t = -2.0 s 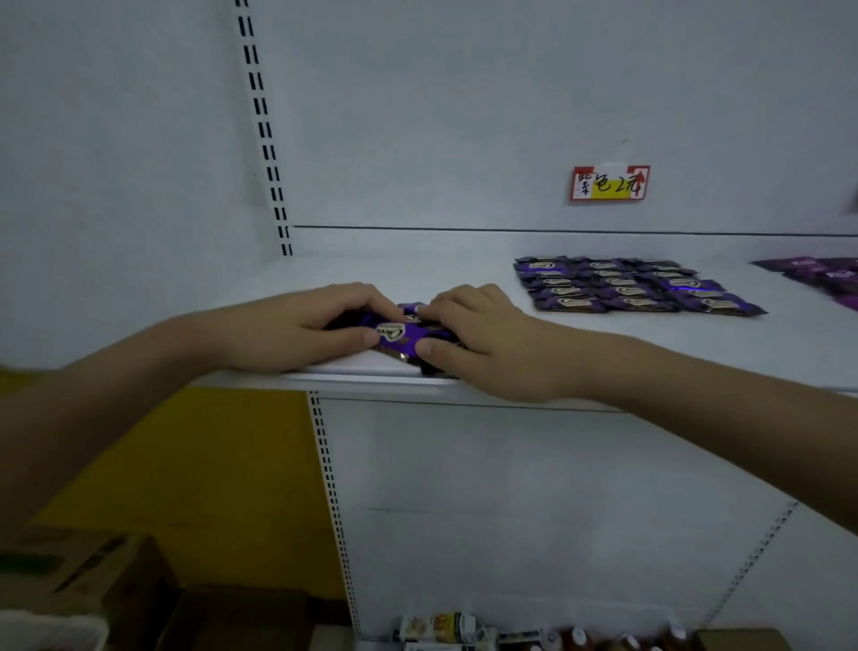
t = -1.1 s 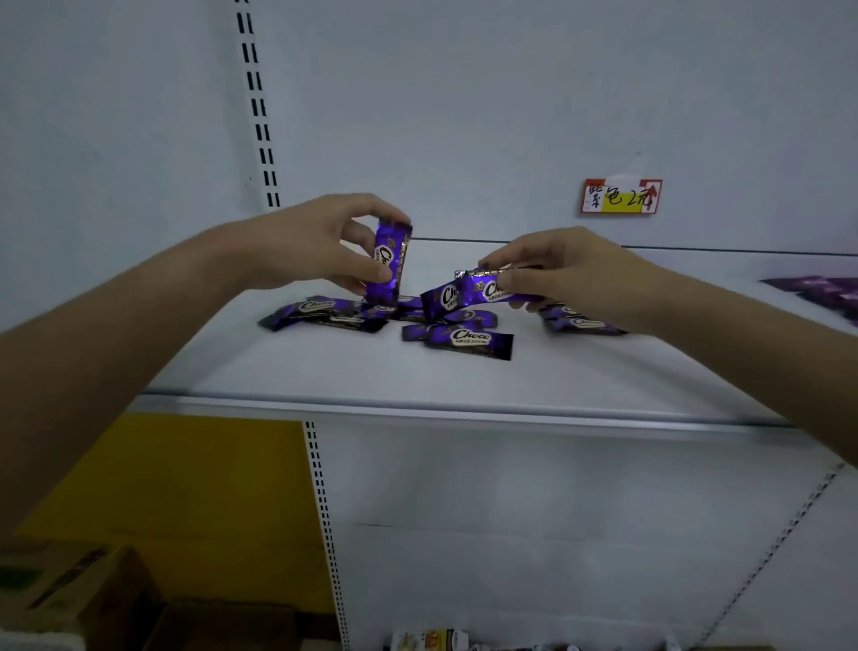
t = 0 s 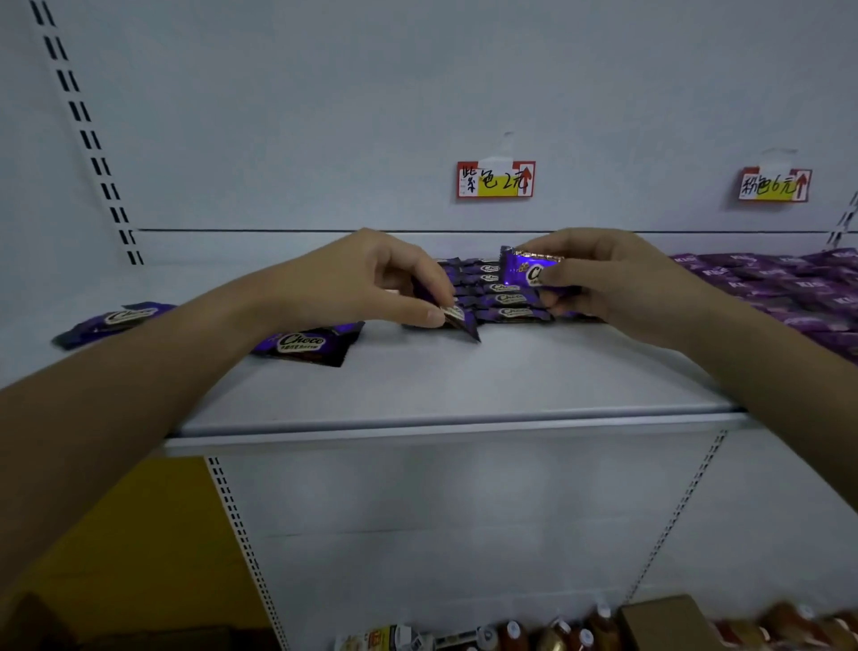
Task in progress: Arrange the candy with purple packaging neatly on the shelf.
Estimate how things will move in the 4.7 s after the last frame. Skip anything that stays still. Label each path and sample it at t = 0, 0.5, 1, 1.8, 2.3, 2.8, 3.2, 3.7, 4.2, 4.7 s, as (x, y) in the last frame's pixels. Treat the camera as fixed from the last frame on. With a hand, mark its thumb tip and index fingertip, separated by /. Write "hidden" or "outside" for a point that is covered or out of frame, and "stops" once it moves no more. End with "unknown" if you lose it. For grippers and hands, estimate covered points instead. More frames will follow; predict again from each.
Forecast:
purple Choco candy packet: (453, 313) (440, 332) (454, 335) (440, 334) stops
purple Choco candy packet: (539, 270) (525, 292) (521, 311) (531, 330) stops
purple Choco candy packet: hidden hidden hidden (315, 320) (321, 318) (430, 253) (567, 282) (613, 332) stops
purple Choco candy packet: hidden hidden hidden hidden hidden (313, 319) (374, 212) (473, 312) (448, 358) (429, 359)
left hand: (446, 328)/(453, 313) (446, 347)/(447, 338) (451, 341)/(445, 341) (414, 284)/(418, 285) (277, 321)/(303, 311) (321, 327)/(346, 310) (370, 238)/(377, 221) (485, 319)/(475, 296) (451, 362)/(435, 349) (284, 315)/(300, 307)
right hand: (532, 277)/(514, 262) (539, 290)/(529, 279) (535, 316)/(521, 294) (492, 295)/(482, 290) (323, 325)/(322, 316) (437, 257)/(427, 256) (577, 287)/(566, 280) (600, 339)/(589, 336) (469, 300)/(457, 299) (305, 348)/(312, 338)

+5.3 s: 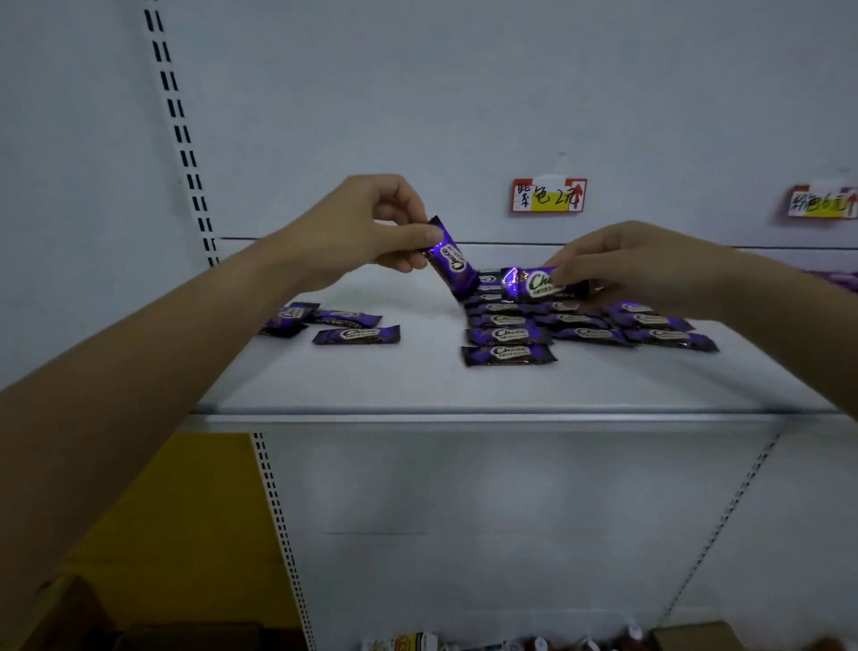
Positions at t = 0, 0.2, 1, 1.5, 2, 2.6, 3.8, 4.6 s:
purple Choco candy packet: (508, 354) (508, 354) (508, 354) (508, 354) (527, 357) stops
purple Choco candy packet: (450, 258) (522, 267) (626, 357) (622, 357) (618, 356) (618, 356) (610, 352) hidden
purple Choco candy packet: (543, 283) (629, 322) (694, 322) (703, 361) (700, 359) (745, 318) (696, 352) hidden
left hand: (438, 239)/(425, 229) (496, 260)/(510, 251) (607, 329)/(609, 319) (608, 362)/(607, 358) (581, 355)/(564, 342) (565, 354)/(558, 342) (592, 339)/(591, 343) (280, 323)/(303, 307)
right hand: (549, 284)/(537, 292) (633, 322)/(615, 322) (713, 323)/(695, 310) (737, 359)/(705, 367) (707, 357)/(679, 350) (715, 299)/(717, 289) (683, 344)/(650, 337) (384, 318)/(371, 307)

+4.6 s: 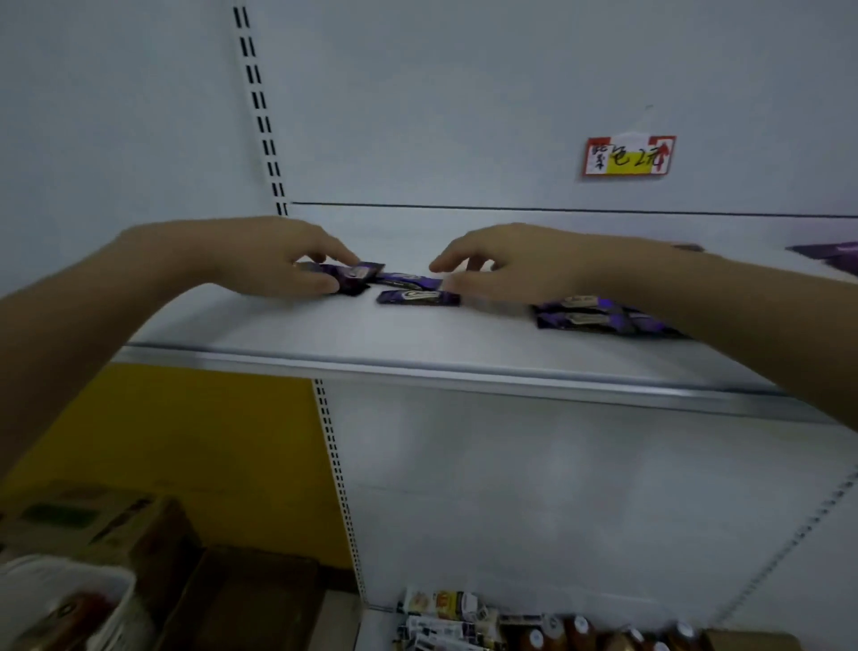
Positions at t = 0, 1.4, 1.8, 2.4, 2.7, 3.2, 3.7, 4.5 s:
purple Choco candy packet: (338, 275) (521, 231) (583, 245) (605, 347) (592, 346) (586, 331) (606, 351) (589, 339)
purple Choco candy packet: (418, 297) (662, 236) (718, 268) (700, 349) stops
left hand: (341, 283)/(362, 269) (528, 224)/(534, 238) (581, 244)/(598, 243) (615, 355)/(603, 352) (581, 350)/(579, 329) (586, 321)/(606, 312) (621, 356)/(610, 351) (594, 296)/(580, 304)
right hand: (440, 281)/(428, 271) (651, 273)/(637, 222) (715, 291)/(686, 252) (705, 366)/(683, 343) (718, 363)/(683, 338) (726, 369)/(685, 348) (722, 371)/(684, 347) (721, 324)/(675, 314)

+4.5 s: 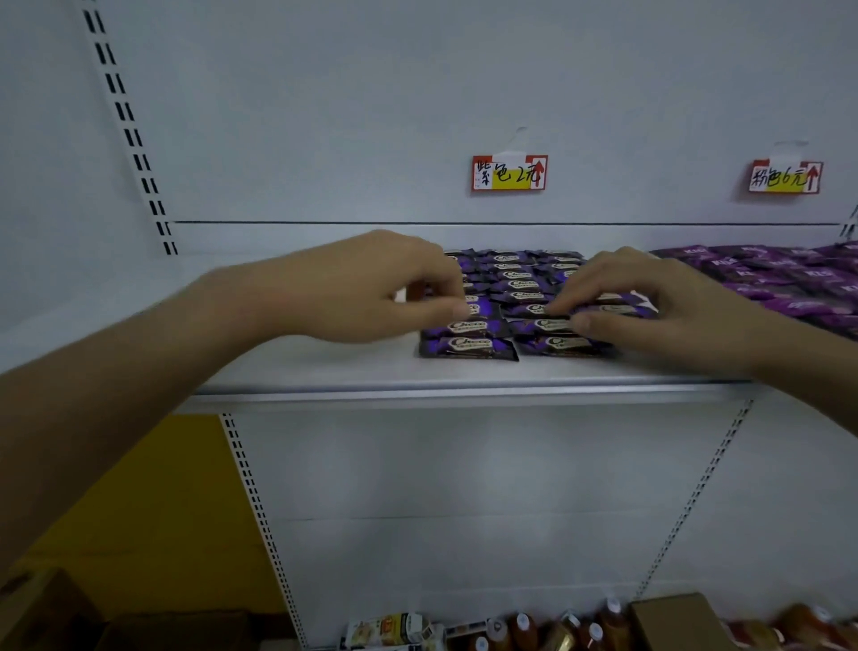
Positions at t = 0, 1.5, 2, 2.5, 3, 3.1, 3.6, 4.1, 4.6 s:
purple Choco candy packet: hidden (297, 293) (522, 287) (500, 336) (489, 366) (491, 366) (474, 366) stops
purple Choco candy packet: hidden (481, 245) (664, 345) (654, 346) hidden hidden hidden hidden (654, 346)
purple Choco candy packet: hidden hidden hidden hidden hidden hidden (254, 294) (282, 281) (425, 246)
purple Choco candy packet: hidden hidden hidden hidden (163, 313) (163, 313) (163, 313) (150, 290) (328, 223)
left hand: (467, 305)/(461, 313) (316, 302)/(320, 284) (538, 286)/(564, 303) (521, 363)/(527, 338) (499, 374)/(491, 367) (499, 378)/(492, 365) (224, 277)/(254, 269) (197, 292)/(214, 261) (338, 218)/(328, 212)
right hand: (574, 324)/(542, 317) (493, 246)/(474, 253) (660, 341)/(653, 339) (631, 332)/(611, 328) (539, 344)/(513, 338) (529, 335)/(508, 330) (339, 305)/(325, 297) (278, 297)/(271, 286) (436, 249)/(422, 237)

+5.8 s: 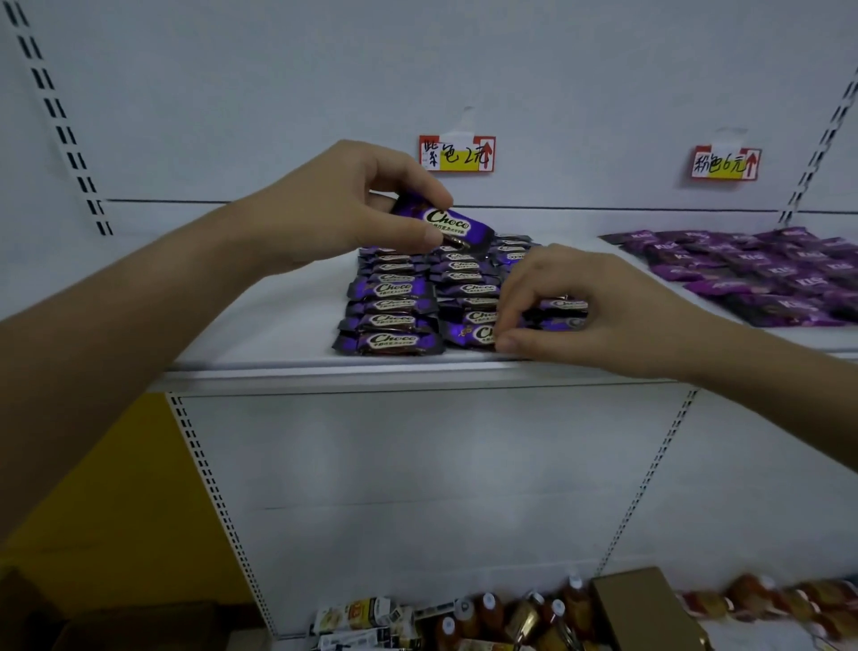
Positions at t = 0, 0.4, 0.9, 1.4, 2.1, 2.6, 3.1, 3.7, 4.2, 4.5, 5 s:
purple Choco candy packet: (445, 224) (525, 247) (627, 328) (599, 339) stops
purple Choco candy packet: (142, 281) (142, 281) (142, 281) (142, 281) (142, 281) (164, 280) (324, 193) (588, 196) (558, 235) (552, 236) hidden
left hand: (442, 244)/(451, 214) (539, 271)/(515, 234) (574, 329)/(572, 312) (557, 339)/(567, 334) (227, 250)/(254, 249) (138, 274)/(149, 280) (308, 173)/(302, 193) (455, 214)/(449, 220) (434, 207)/(431, 230) (428, 208)/(417, 223) (398, 218)/(407, 236)
right hand: (494, 339)/(495, 337) (549, 258)/(520, 227) (645, 343)/(625, 331) (617, 351)/(594, 339) (364, 277)/(340, 264) (164, 273)/(181, 257) (334, 181)/(333, 213) (590, 207)/(568, 194) (557, 237)/(545, 235) (550, 240)/(537, 241) (542, 242)/(508, 256)

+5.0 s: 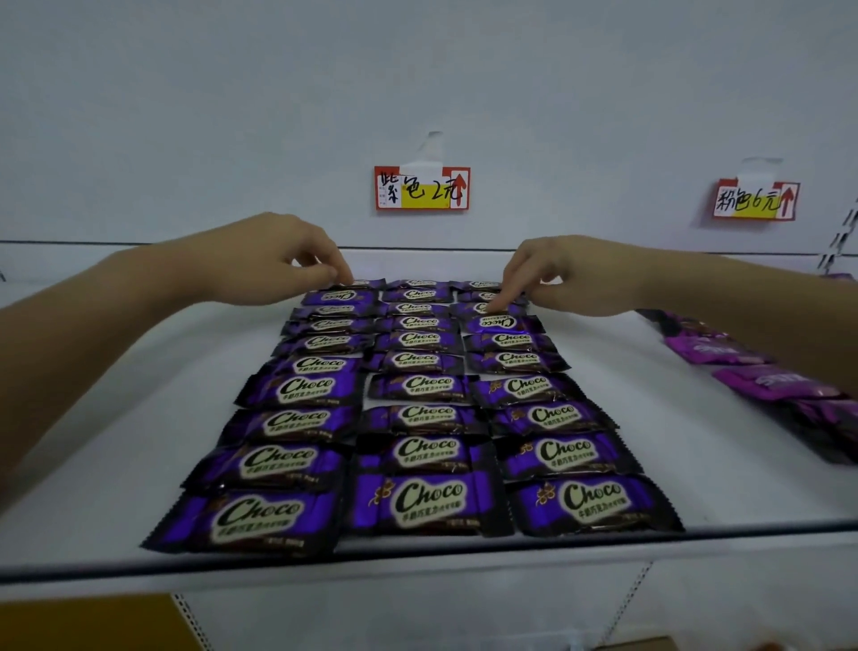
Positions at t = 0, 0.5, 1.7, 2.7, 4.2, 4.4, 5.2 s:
purple Choco candy packet: (527, 388) (527, 388) (527, 388) (533, 388) hidden hidden (539, 375)
purple Choco candy packet: (425, 452) (425, 452) (425, 452) (425, 452) (433, 445) (444, 440) (444, 440)
purple Choco candy packet: (566, 454) (566, 454) (566, 454) (566, 454) hidden hidden (580, 433)
purple Choco candy packet: (429, 501) (429, 501) (429, 501) (429, 501) (429, 501) (437, 498) (451, 478)
purple Choco candy packet: (594, 503) (594, 503) (594, 503) (594, 503) (594, 503) (600, 497) (611, 475)
left hand: (340, 274)/(357, 291) (331, 303)/(343, 313) (401, 315)/(438, 330) (423, 387)/(440, 356) (450, 485)/(470, 384) (464, 492)/(462, 382) (318, 339)/(320, 327)
right hand: (528, 297)/(485, 315) (522, 293)/(480, 303) (515, 293)/(483, 318) (491, 416)/(467, 385) unknown

